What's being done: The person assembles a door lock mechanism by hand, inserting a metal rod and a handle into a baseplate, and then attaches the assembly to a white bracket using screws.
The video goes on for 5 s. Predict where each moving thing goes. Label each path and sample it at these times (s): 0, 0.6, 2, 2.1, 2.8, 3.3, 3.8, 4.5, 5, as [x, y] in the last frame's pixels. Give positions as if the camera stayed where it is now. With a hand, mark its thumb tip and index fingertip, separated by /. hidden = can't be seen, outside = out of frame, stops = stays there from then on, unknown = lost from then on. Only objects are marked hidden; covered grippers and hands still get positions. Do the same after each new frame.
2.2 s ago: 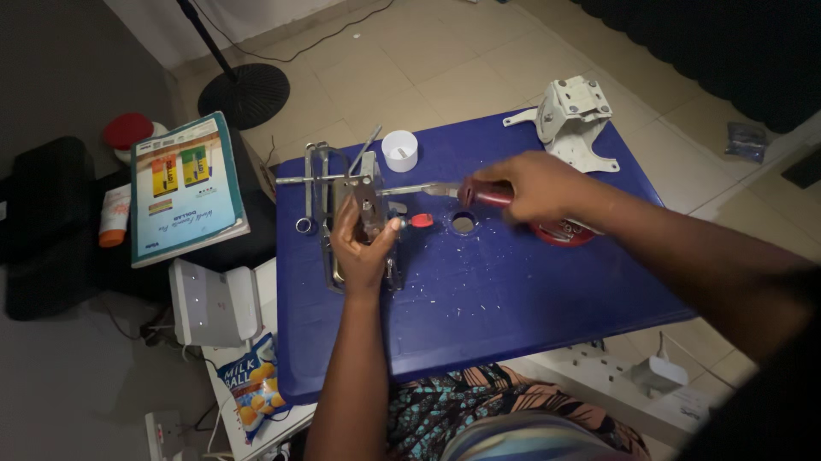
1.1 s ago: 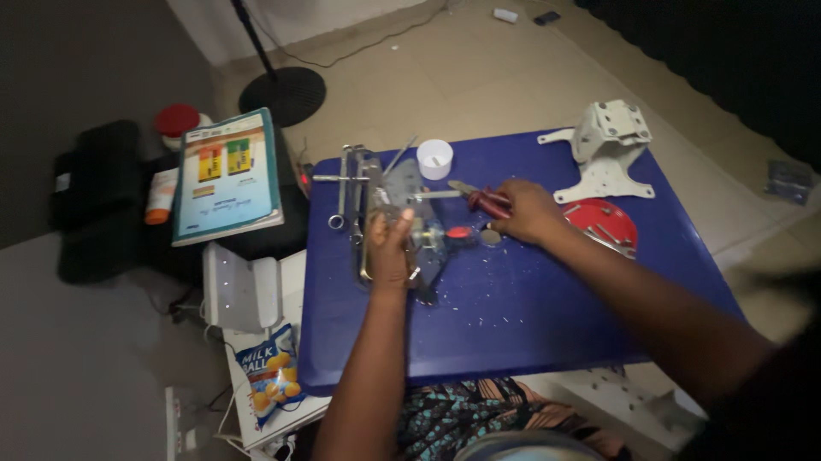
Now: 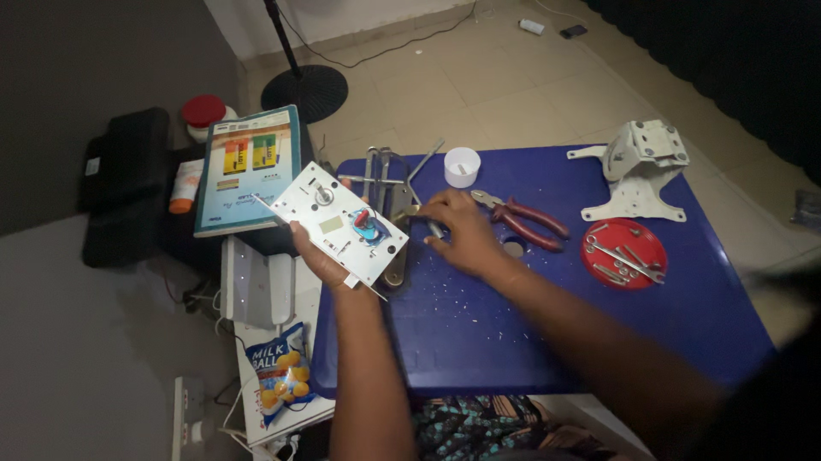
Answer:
metal mortise lock body: [341, 224] [351, 220] [427, 235] [423, 237] [416, 233] [418, 231] [410, 232] [400, 236] [400, 236]
square metal spindle rod: [322, 193] [340, 186] [435, 204] [432, 204] [415, 195] [423, 195] [414, 193] [394, 200] [394, 200]
brass door handle with backplate: [400, 228] [410, 225] [575, 197] [576, 198] [579, 200] [574, 203] [567, 209] [555, 207] [528, 220]
left hand: [292, 226]/[311, 183] [302, 216]/[329, 177] [408, 205]/[425, 201] [404, 205]/[417, 210] [407, 208]/[400, 203] [405, 216]/[402, 203] [391, 219]/[376, 214] [520, 226]/[491, 216] [509, 234]/[510, 220]
right hand: [428, 244]/[419, 215] [432, 232]/[413, 207] [560, 177]/[541, 193] [561, 177]/[540, 192] [560, 175]/[544, 188] [554, 176]/[542, 192] [551, 185]/[536, 187] [536, 188]/[499, 183] [555, 168]/[529, 162]

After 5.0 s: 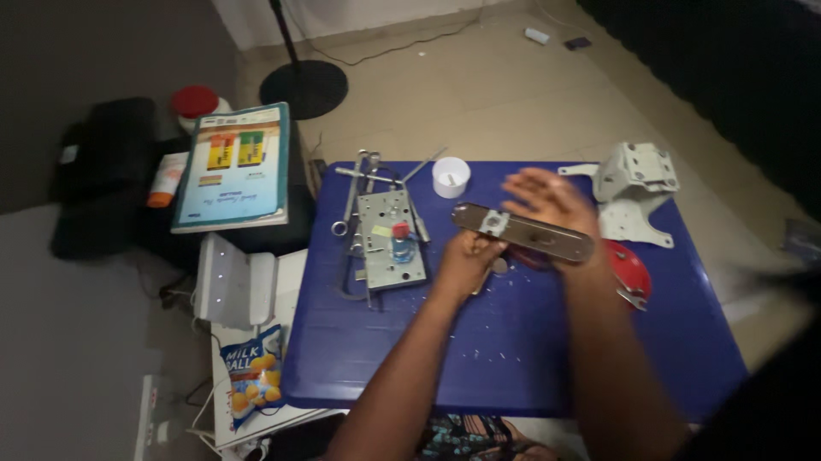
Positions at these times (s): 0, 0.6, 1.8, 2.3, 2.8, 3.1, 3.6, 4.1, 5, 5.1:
square metal spindle rod: [386, 205] [402, 194] [537, 190] [527, 202] [529, 201] [529, 201] [524, 198] [525, 206] [507, 219] [508, 220]
brass door handle with backplate: [522, 232] [520, 218] [495, 218] [490, 206] [490, 202] [493, 202] [496, 209] [491, 209] [481, 223] [479, 224]
left hand: [503, 244]/[504, 230] [492, 239]/[494, 226] [475, 216]/[480, 199] [481, 222]/[478, 199] [485, 225]/[479, 199] [487, 227]/[483, 202] [485, 227]/[484, 203] [473, 223]/[477, 203] [457, 222]/[469, 210] [462, 224]/[475, 210]
right hand: [552, 181]/[527, 173] [403, 210]/[398, 177] [563, 183]/[552, 178] [555, 196]/[545, 185] [556, 195]/[543, 181] [557, 192]/[546, 179] [548, 195]/[541, 188] [551, 201]/[545, 196] [514, 222]/[510, 214] [509, 224]/[506, 215]

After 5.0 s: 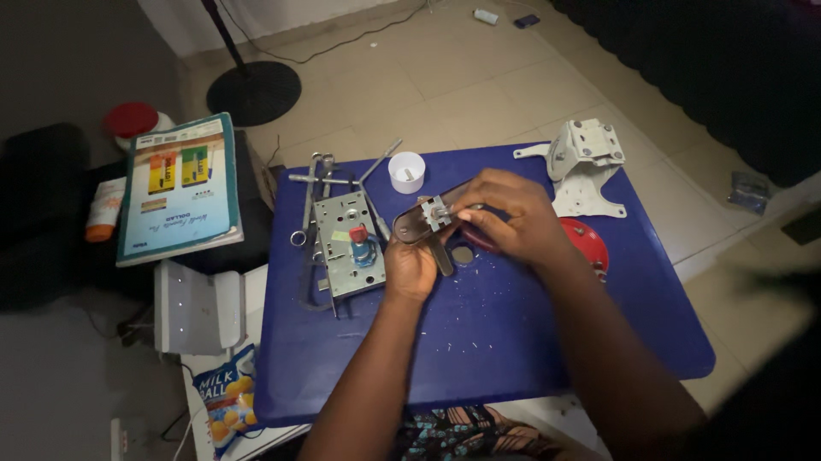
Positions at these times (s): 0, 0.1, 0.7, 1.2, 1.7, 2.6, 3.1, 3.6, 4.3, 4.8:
square metal spindle rod: [459, 210] [460, 211] [466, 204] [473, 168] [473, 132] hidden hidden hidden hidden hidden
brass door handle with backplate: [436, 215] [435, 217] [447, 208] [446, 195] [479, 172] [424, 202] [426, 203] [425, 196] [414, 199] [405, 200]
left hand: [412, 218]/[423, 204] [417, 218]/[429, 203] [430, 224]/[429, 198] [433, 220]/[435, 198] [464, 226]/[406, 176] [450, 227]/[450, 240] [453, 228]/[453, 235] [445, 225]/[445, 233] [446, 221]/[445, 236] [433, 219]/[437, 232]
right hand: [462, 213]/[458, 206] [458, 216]/[454, 207] [466, 218]/[478, 176] [442, 236]/[451, 207] [507, 191]/[515, 209] [438, 231]/[440, 239] [450, 238]/[473, 209] [430, 232]/[449, 236] [450, 222]/[465, 194] [426, 230]/[440, 241]

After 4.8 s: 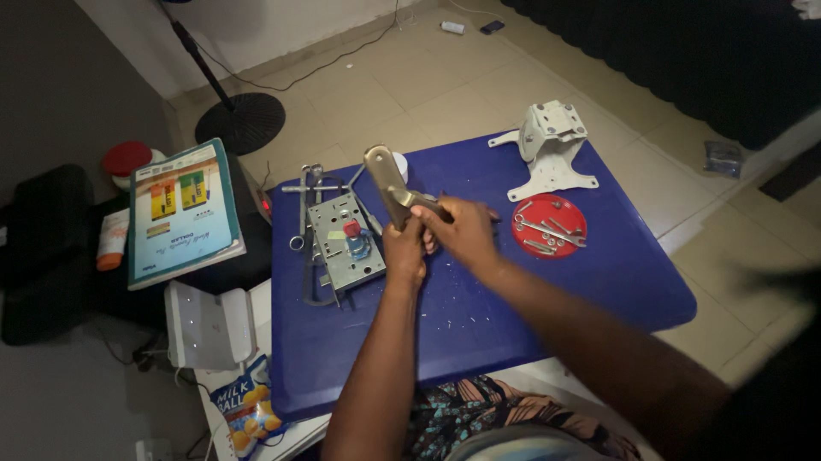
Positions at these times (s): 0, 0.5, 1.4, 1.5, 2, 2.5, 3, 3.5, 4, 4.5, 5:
metal mortise lock body: [346, 242] [346, 242] [346, 242] [346, 242] [346, 242] [346, 242] [346, 242] [364, 231] [358, 232] [345, 220] [332, 192]
square metal spindle rod: hidden hidden hidden hidden hidden [378, 178] [409, 159] [436, 155] [430, 164] [428, 169] [413, 182]
brass door handle with backplate: [391, 191] [400, 190] [394, 190] [397, 189] [393, 192] [401, 188] [438, 174] [461, 176] [457, 180] [455, 182] [442, 189]
left hand: [420, 207]/[425, 219] [430, 206]/[432, 223] [426, 206]/[430, 219] [429, 208]/[431, 223] [421, 209]/[426, 218] [436, 210]/[435, 216] [438, 216]/[424, 202] [404, 266]/[342, 208] [389, 269]/[357, 219] [356, 262]/[340, 228] [345, 234]/[324, 215]
right hand: [413, 214]/[428, 225] [427, 208]/[435, 179] [420, 186]/[432, 160] [414, 200]/[427, 179] [409, 205]/[414, 220] [427, 214]/[441, 180] [413, 198]/[406, 186] [438, 194]/[433, 177] [438, 203]/[441, 177] [434, 208]/[442, 181] [425, 219]/[428, 190]

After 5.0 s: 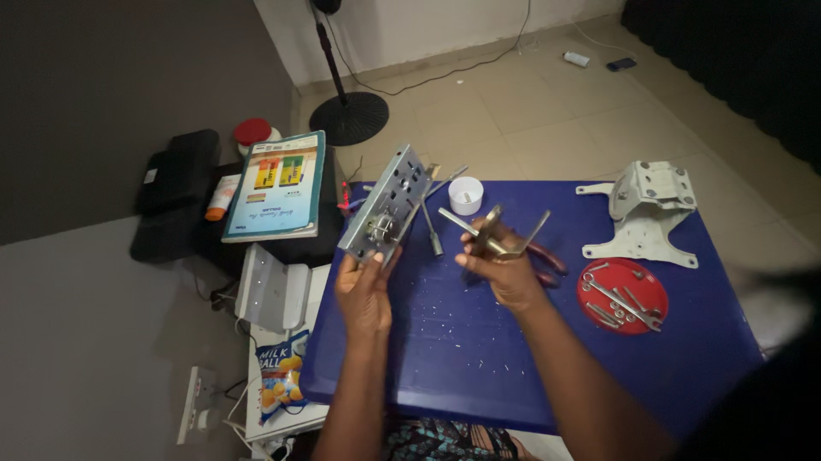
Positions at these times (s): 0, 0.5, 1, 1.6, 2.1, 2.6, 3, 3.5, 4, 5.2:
metal mortise lock body: [387, 209] [415, 216] [428, 223] [445, 232] [447, 234] [444, 237] [441, 237] [442, 231] [420, 217] [432, 231]
square metal spindle rod: [458, 222] [454, 219] [463, 214] [462, 200] [459, 200] [460, 202] [461, 200] [459, 199] [467, 216] [446, 218]
left hand: [380, 254]/[368, 232] [399, 256]/[387, 229] [409, 259]/[393, 226] [427, 276]/[408, 233] [428, 278]/[410, 235] [431, 274]/[416, 234] [429, 273]/[415, 233] [423, 275]/[408, 234] [404, 265]/[381, 228] [399, 269]/[406, 237]
right hand: [460, 260]/[471, 232] [456, 260]/[469, 230] [464, 256]/[477, 222] [464, 248]/[480, 213] [459, 242]/[493, 198] [465, 239]/[496, 199] [463, 239]/[509, 188] [467, 245]/[506, 183] [469, 253]/[491, 188] [454, 253]/[471, 200]

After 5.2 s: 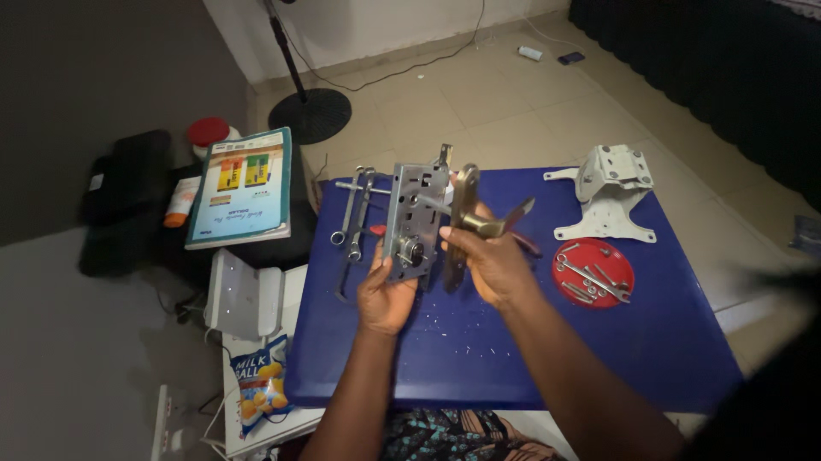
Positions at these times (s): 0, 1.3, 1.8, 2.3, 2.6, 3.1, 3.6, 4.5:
metal mortise lock body: [417, 220] [398, 220] [399, 222] [407, 225] [405, 224] [409, 225] [390, 221] [395, 213]
square metal spindle rod: [434, 205] [409, 214] [406, 212] [417, 213] [415, 211] [398, 200] hidden hidden
brass door handle with backplate: [460, 227] [433, 235] [433, 230] [434, 232] [432, 230] [432, 227] [406, 221] [414, 215]
left hand: [388, 259]/[392, 228] [388, 275]/[377, 230] [389, 276]/[376, 228] [398, 277]/[383, 228] [398, 274]/[384, 228] [405, 273]/[396, 232] [386, 264]/[394, 233] [387, 256]/[396, 232]
right hand: [444, 238]/[456, 185] [414, 240]/[420, 212] [412, 249]/[428, 198] [423, 232]/[427, 196] [419, 229]/[425, 206] [419, 221]/[451, 181] [415, 218]/[424, 180] [406, 259]/[434, 183]

